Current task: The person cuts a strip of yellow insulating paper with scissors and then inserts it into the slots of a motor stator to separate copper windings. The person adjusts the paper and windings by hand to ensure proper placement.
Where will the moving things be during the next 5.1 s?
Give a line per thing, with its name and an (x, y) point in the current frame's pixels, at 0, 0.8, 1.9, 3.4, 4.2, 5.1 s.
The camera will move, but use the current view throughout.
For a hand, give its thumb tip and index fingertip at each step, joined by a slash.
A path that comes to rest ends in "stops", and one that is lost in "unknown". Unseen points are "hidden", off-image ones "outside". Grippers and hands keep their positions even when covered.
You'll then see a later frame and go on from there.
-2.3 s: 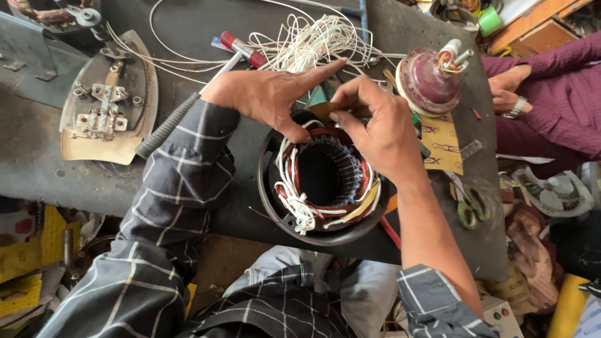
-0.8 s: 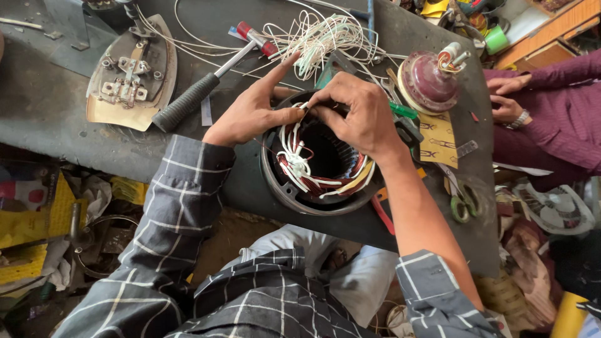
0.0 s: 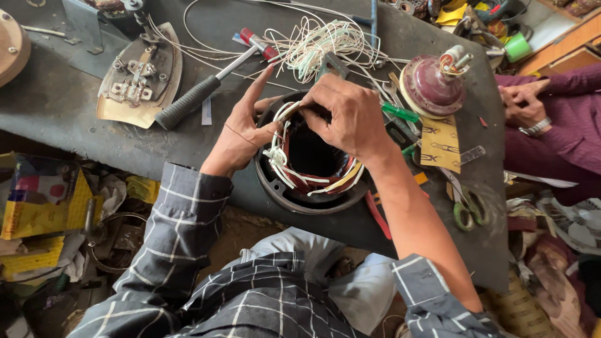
motor stator with copper windings in green housing: (313, 155) (318, 155) (316, 149) (314, 149) (314, 143) (314, 142)
small yellow insulating paper strip: (297, 110) (291, 113) (291, 108) (284, 115) hidden hidden
left hand: (282, 129)/(270, 66) (285, 124)/(264, 62) (278, 124)/(261, 61) (267, 147)/(252, 107) (289, 98)/(290, 78) (295, 97)/(298, 79)
right hand: (304, 111)/(309, 103) (301, 112)/(301, 101) (305, 104)/(303, 96) (292, 109)/(291, 101) (303, 96)/(298, 89) (311, 95)/(312, 84)

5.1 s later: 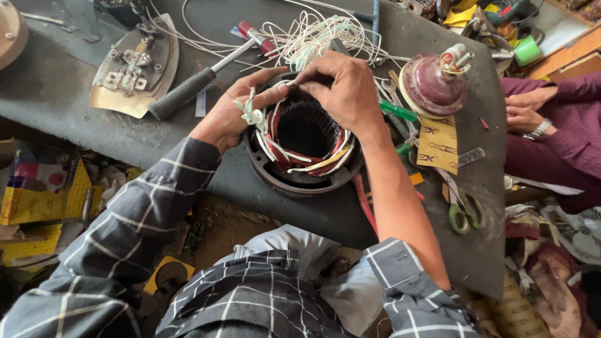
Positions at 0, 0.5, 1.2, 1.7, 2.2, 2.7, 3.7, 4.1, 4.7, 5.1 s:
left hand: (284, 90)/(290, 72) (284, 85)/(290, 71) (285, 91)/(292, 74) (287, 89)/(292, 69) (285, 88)/(290, 48) (280, 99)/(299, 51) (285, 90)/(293, 67) (286, 95)/(295, 59) (281, 94)/(287, 56) (247, 102)/(263, 79)
right hand: (301, 88)/(302, 77) (303, 84)/(304, 77) (305, 87)/(304, 77) (302, 90)/(300, 82) (299, 90)/(294, 77) (306, 91)/(299, 86) (307, 87)/(296, 78) (303, 89)/(299, 71) (298, 94)/(287, 81) (333, 94)/(331, 69)

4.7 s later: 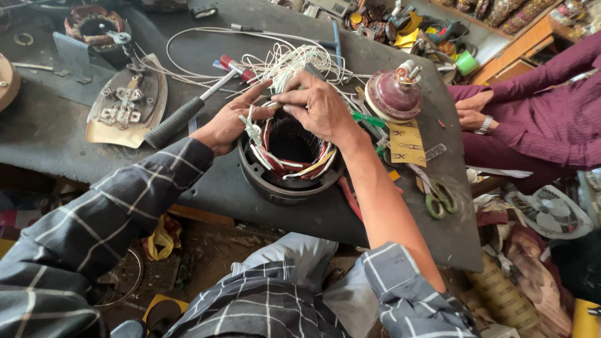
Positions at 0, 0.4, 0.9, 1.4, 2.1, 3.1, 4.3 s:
motor stator with copper windings in green housing: (291, 150) (292, 147) (291, 147) (291, 148) (289, 129) (290, 130) (290, 142)
yellow insulating paper strip with black print: (420, 185) (420, 185) (420, 185) (420, 185) (420, 185) hidden (334, 90)
red-handled pliers: (348, 194) (348, 194) (348, 194) (348, 194) (373, 210) (411, 210) (411, 210)
left hand: (270, 111)/(270, 80) (243, 120)/(253, 100) (236, 137)/(239, 115) (233, 132)/(238, 111) (240, 119)/(247, 95) (245, 131)/(244, 101) (236, 128)/(248, 104)
right hand: (286, 109)/(276, 99) (315, 106)/(311, 86) (364, 124)/(349, 119) (363, 159)/(374, 138) (384, 228)/(392, 200) (428, 180)/(432, 175) (364, 78)/(333, 80)

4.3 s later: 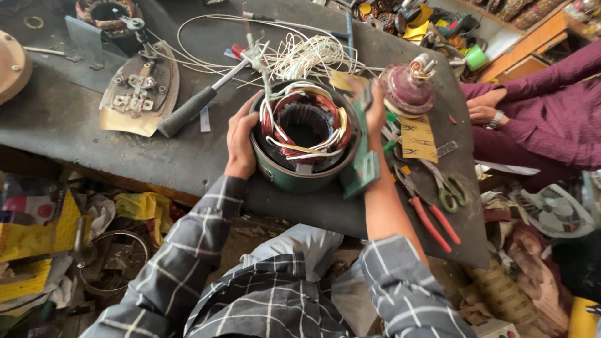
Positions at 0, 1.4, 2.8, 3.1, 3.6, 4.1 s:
yellow insulating paper strip with black print: (347, 83) (348, 75) (320, 100) (319, 93) (319, 82) (321, 91)
left hand: (252, 119)/(264, 95) (294, 86)/(315, 83) (291, 86)/(309, 79) stops
right hand: (382, 71)/(349, 73) (338, 73)/(338, 64) (302, 104)/(304, 86) (303, 106)/(304, 93) (311, 75)/(313, 63) (310, 84)/(309, 75)

